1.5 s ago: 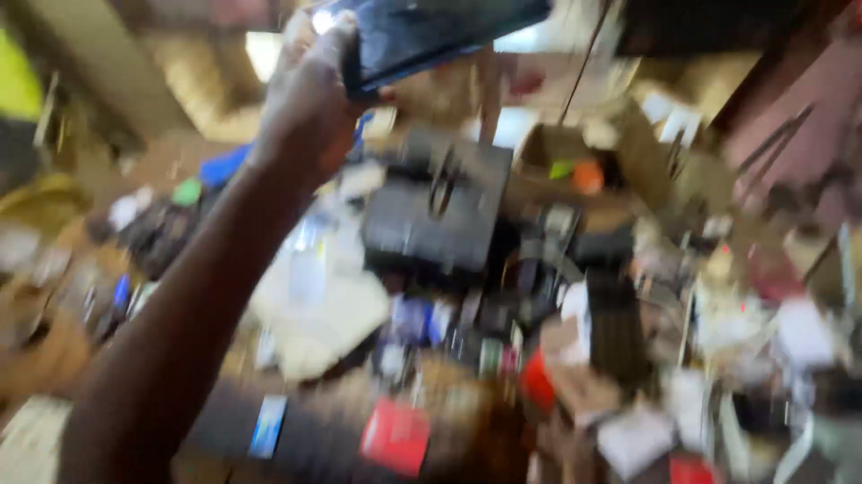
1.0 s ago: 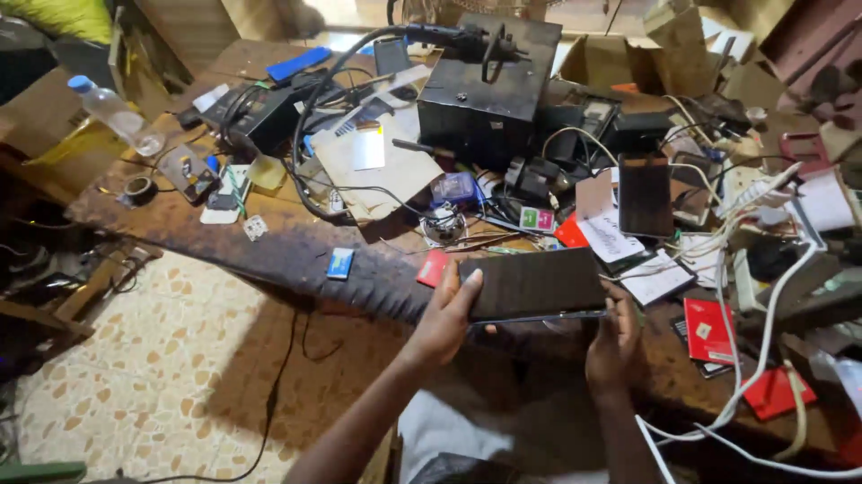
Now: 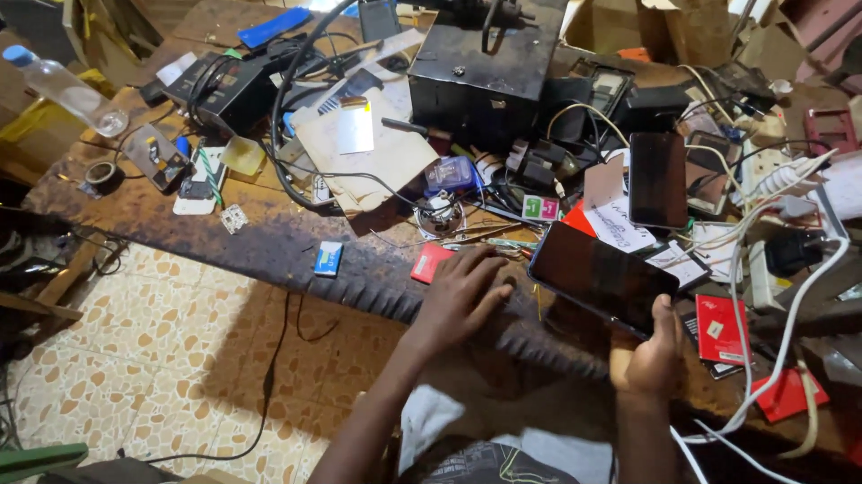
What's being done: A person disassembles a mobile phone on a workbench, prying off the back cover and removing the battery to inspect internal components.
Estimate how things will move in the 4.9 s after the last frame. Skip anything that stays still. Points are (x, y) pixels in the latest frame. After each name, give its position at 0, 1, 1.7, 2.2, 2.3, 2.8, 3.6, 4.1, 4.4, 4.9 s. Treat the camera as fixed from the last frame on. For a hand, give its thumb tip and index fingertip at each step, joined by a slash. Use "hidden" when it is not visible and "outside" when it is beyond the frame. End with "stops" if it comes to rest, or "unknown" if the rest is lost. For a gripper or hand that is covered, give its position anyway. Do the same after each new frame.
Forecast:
black smartphone body: (602, 278) (583, 317) (556, 296) (552, 292) (553, 291) (558, 278) (496, 267) (521, 249) (528, 266) (527, 268)
phone back cover with copper patch: hidden hidden hidden hidden hidden (601, 313) (563, 290) (547, 282) (547, 282) hidden
left hand: (511, 293)/(510, 263) (590, 362)/(595, 276) (568, 348)/(559, 265) (561, 328)/(547, 266) (560, 326)/(547, 261) (556, 315)/(546, 254) (462, 241)/(544, 252) (489, 221)/(564, 241) (496, 237)/(545, 256) (500, 246)/(542, 263)
right hand: (665, 301)/(657, 293) (634, 319)/(627, 296) (612, 307)/(597, 290) (601, 309)/(584, 288) (602, 310)/(585, 288) (591, 317)/(590, 288) (579, 316)/(598, 292) (591, 301)/(597, 289) (556, 268)/(589, 233) (519, 259)/(569, 216)

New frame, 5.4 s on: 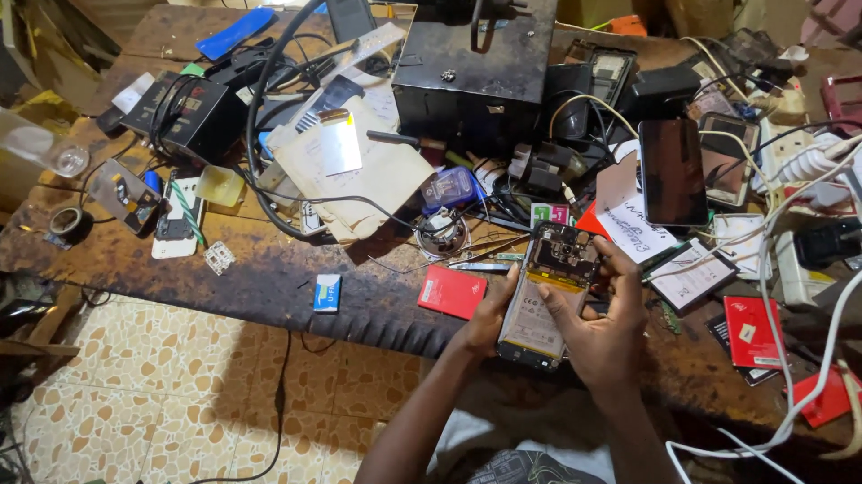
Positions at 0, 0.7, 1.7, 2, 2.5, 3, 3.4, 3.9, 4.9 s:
black smartphone body: (548, 296) (550, 297) (550, 303) (552, 302) (545, 301) (539, 300) (539, 307) stops
left hand: (521, 269)/(558, 288) (513, 277)/(554, 294) (522, 280)/(570, 298) (528, 284)/(565, 315) (507, 276)/(567, 308) (503, 283)/(567, 295) (507, 290)/(558, 318) (510, 297)/(555, 325) (500, 298)/(564, 318)
right hand: (540, 286)/(599, 239) (549, 285)/(595, 246) (554, 293)/(571, 262) (533, 293)/(553, 272) (548, 283)/(550, 274) (553, 288)/(552, 276) (540, 302)/(550, 287) (537, 314)/(536, 304) (529, 310)/(559, 276)

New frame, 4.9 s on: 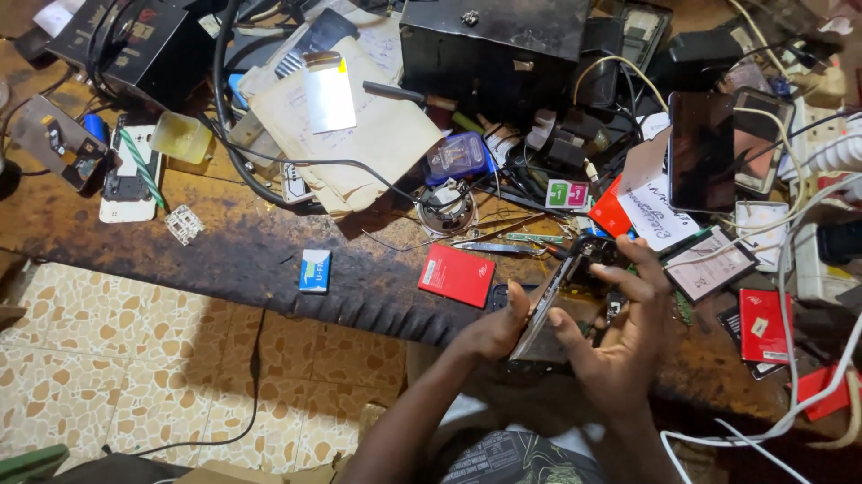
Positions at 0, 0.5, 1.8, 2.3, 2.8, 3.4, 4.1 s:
black smartphone body: (562, 305) (566, 311) (630, 227) (635, 227) (628, 232) stops
left hand: (516, 286)/(579, 307) (524, 278)/(592, 313) (597, 180)/(633, 235) (600, 182)/(636, 224) (597, 216)/(608, 246) (589, 255)/(602, 211) (581, 181)/(663, 241)
right hand: (560, 307)/(599, 271) (590, 311)/(613, 274) (686, 212)/(726, 158) (662, 213)/(724, 162) (656, 210)/(718, 163) (657, 207)/(707, 159) (659, 201)/(694, 153)

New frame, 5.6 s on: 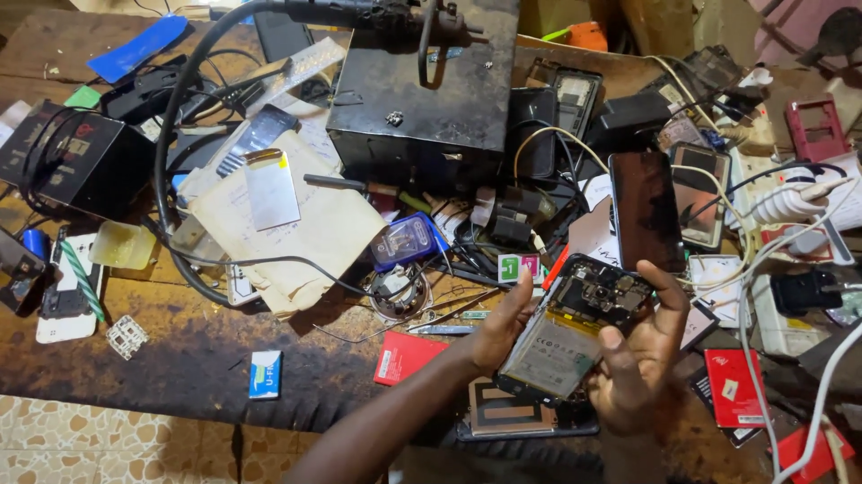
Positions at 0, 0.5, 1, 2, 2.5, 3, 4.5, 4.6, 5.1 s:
black smartphone body: (575, 329) (573, 327) (567, 327) (552, 325) (538, 312) (538, 306) (551, 278) (560, 280) (541, 274)
left hand: (527, 276)/(567, 331) (524, 275)/(552, 342) (522, 278)/(593, 350) (504, 275)/(592, 258) (494, 262)/(574, 254) (489, 248)/(585, 292) (496, 241)/(520, 207) (504, 243)/(524, 211) (526, 249)/(546, 236)
right hand: (609, 337)/(644, 269) (608, 327)/(643, 264) (592, 304)/(625, 255) (583, 299)/(611, 239) (558, 332)/(550, 301) (584, 330)/(604, 291) (590, 310)/(543, 273) (611, 306)/(547, 280) (543, 317)/(551, 256)

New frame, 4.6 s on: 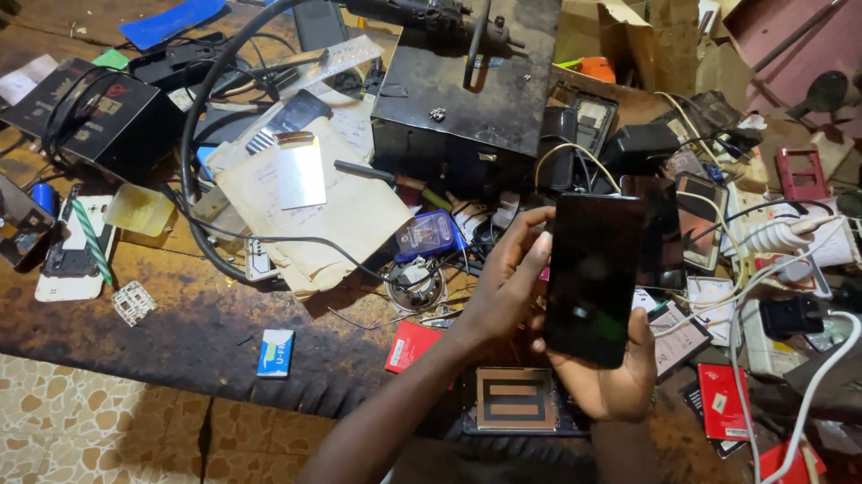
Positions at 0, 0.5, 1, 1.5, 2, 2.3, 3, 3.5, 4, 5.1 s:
black smartphone body: (593, 280) (572, 275) (574, 278) (598, 291) (602, 292) (602, 292) (605, 271) (545, 260) (549, 273) (556, 287)
left hand: (549, 238)/(563, 213) (565, 247)/(577, 240) (573, 250)/(563, 240) (616, 330)/(615, 265) (623, 343)/(622, 260) (624, 344)/(623, 259) (576, 264)/(582, 231) (547, 261)/(589, 277) (500, 246)/(586, 275) (520, 245)/(582, 272)
right hand: (637, 309)/(576, 281) (573, 314)/(578, 260) (591, 301)/(577, 263) (600, 319)/(573, 297) (596, 328)/(571, 297) (590, 331)/(565, 302) (612, 298)/(601, 259) (603, 262)/(591, 241) (582, 245)/(569, 226) (580, 264)/(563, 247)

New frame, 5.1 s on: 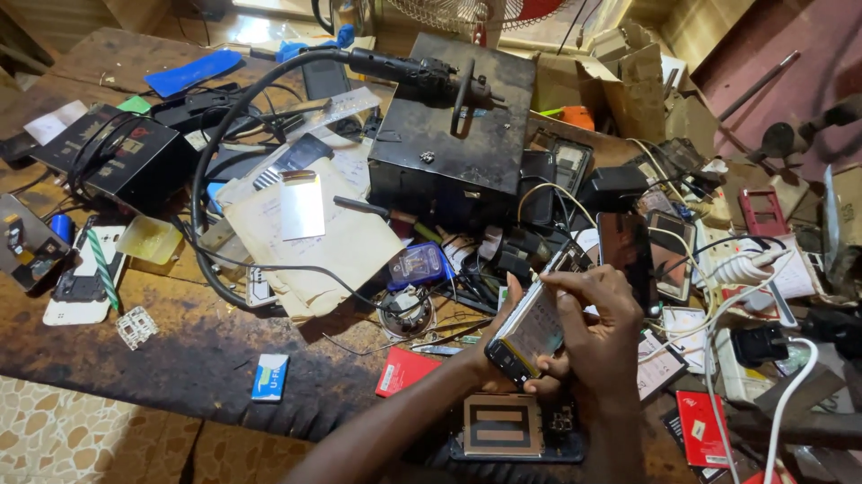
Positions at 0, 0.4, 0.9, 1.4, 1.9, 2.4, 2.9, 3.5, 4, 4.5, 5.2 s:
black smartphone body: (539, 313) (539, 313) (541, 313) (545, 307) (547, 307) (523, 291) (529, 297) (530, 296) (527, 296) (538, 303) (548, 308)
left hand: (506, 275)/(563, 299) (509, 273)/(594, 310) (514, 277)/(597, 318) (526, 294)/(570, 324) (533, 299)/(566, 330) (487, 265)/(569, 291) (499, 272)/(573, 300) (506, 273)/(574, 299) (497, 272)/(564, 309) (513, 284)/(566, 327) (530, 299)/(567, 342)
right hand: (559, 291)/(543, 276) (567, 293)/(548, 275) (571, 294)/(552, 277) (584, 298)/(582, 294) (552, 312)/(557, 315) (571, 295)/(568, 306) (569, 298)/(567, 310) (563, 295)/(561, 307) (567, 298)/(561, 296) (570, 300)/(561, 295) (565, 304)/(559, 310)

